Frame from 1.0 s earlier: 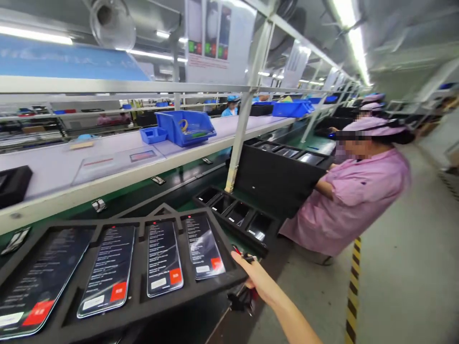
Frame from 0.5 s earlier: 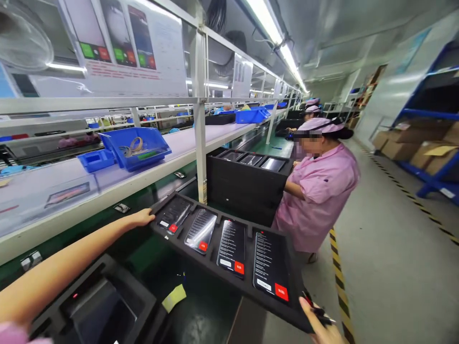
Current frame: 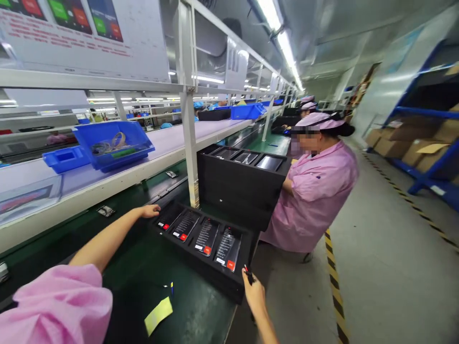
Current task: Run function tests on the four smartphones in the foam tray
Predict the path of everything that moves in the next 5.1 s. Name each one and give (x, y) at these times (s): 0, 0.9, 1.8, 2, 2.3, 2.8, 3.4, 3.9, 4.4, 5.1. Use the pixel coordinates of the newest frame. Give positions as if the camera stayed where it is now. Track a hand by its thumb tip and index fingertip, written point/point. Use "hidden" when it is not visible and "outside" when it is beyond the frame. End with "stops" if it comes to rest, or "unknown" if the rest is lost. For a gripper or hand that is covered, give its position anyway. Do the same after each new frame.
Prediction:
short black adapter cable: (249, 275) outside hidden hidden hidden hidden hidden hidden hidden hidden
right hand: (242, 269)/(241, 271) outside unknown

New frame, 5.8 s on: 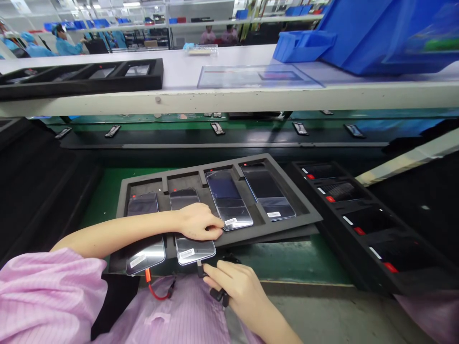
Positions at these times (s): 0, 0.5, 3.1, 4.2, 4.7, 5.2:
blue-edged smartphone: (228, 199) (228, 199) (237, 214) (239, 215) stops
short black adapter cable: (220, 296) (220, 295) hidden (276, 273) (277, 267) (293, 268)
left hand: (219, 231)/(206, 232) (219, 232)/(206, 233) (274, 220)/(254, 226) (272, 223)/(251, 226) stops

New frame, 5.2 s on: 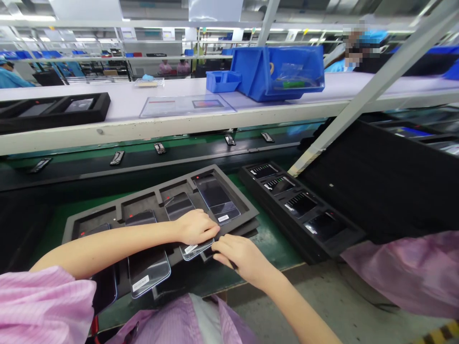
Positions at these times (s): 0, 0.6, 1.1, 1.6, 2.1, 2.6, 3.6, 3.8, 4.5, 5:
blue-edged smartphone: (217, 199) (215, 196) (223, 205) (221, 206) (222, 205) (222, 207) (222, 202) (220, 204) (224, 208) (226, 205)
short black adapter cable: (233, 265) (259, 238) (243, 235) (236, 236) (237, 235) (237, 234) hidden hidden (239, 230) (243, 229)
left hand: (219, 230)/(204, 238) (241, 215)/(236, 208) (256, 212)/(235, 215) (254, 215)/(236, 219) (253, 215)/(235, 219) (252, 214)/(234, 217) (255, 208)/(240, 203) (252, 212)/(238, 207) (259, 215)/(241, 217) (255, 207)/(245, 219)
right hand: (219, 254)/(220, 254) (264, 242)/(258, 240) (255, 238)/(256, 234) (247, 235)/(246, 233) (251, 235)/(246, 231) (250, 233)/(246, 230) (244, 227)/(243, 226) (239, 229)/(239, 230) (244, 238)/(249, 232) (246, 231)/(254, 229)

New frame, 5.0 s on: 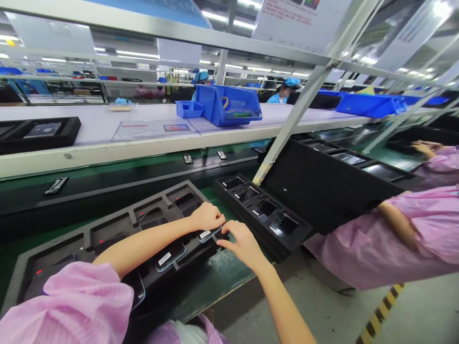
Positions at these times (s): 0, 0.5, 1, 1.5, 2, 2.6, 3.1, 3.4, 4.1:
blue-edged smartphone: (128, 282) (128, 282) (58, 319) (61, 321) (55, 320) (50, 320) stops
blue-edged smartphone: (199, 218) (197, 222) (197, 220) (197, 222) (190, 221) stops
short black adapter cable: (217, 240) (219, 250) (219, 250) (219, 250) (219, 250) (219, 250) hidden hidden hidden
left hand: (223, 216)/(216, 229) (208, 220)/(213, 221) (74, 293)/(88, 285) (70, 282)/(83, 281) (78, 283)/(95, 271) (98, 260)/(137, 254) (54, 306)/(79, 274) (33, 302)/(50, 289) outside
right hand: (217, 239)/(223, 237) (225, 228)/(224, 221) (186, 218)/(199, 203) (183, 217)/(195, 198) (171, 217)/(185, 196) (149, 238)/(160, 214) (184, 226)/(184, 210) (208, 214)/(205, 220) (156, 253)/(145, 251)

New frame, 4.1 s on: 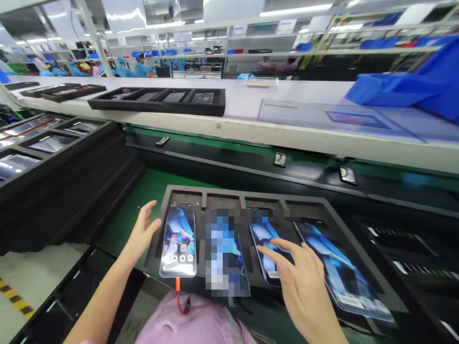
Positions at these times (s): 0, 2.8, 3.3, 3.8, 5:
gray four-slot foam tray: (251, 253) hidden hidden (362, 291) (362, 291)
blue-edged smartphone: (179, 240) hidden hidden (262, 267) (262, 267)
blue-edged smartphone: (225, 251) hidden hidden (336, 295) (336, 295)
blue-edged smartphone: (273, 250) hidden hidden (398, 297) (398, 297)
blue-edged smartphone: (337, 268) hidden hidden outside outside

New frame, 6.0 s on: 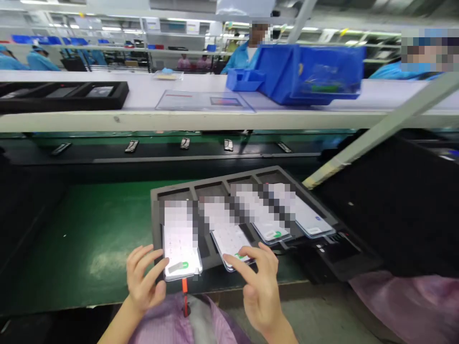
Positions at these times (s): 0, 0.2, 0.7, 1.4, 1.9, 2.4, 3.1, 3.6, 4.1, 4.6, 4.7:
left hand: (160, 279)/(169, 263) (167, 275)/(172, 257) (162, 276)/(170, 257) (156, 278)/(167, 252) (154, 285)/(169, 257) (215, 278)/(223, 249) (224, 280)/(232, 254) (219, 268)/(224, 245) (223, 280)/(231, 248) (205, 264)/(220, 243) (191, 261)/(208, 242)
right hand: (247, 288)/(223, 256) (215, 290)/(198, 260) (193, 274)/(191, 248) (197, 270)/(189, 253) (204, 276)/(198, 245) (260, 255)/(247, 238) (258, 255)/(246, 243) (242, 255)/(231, 240) (253, 254)/(241, 244) (326, 275)/(287, 245) (359, 285)/(309, 251)

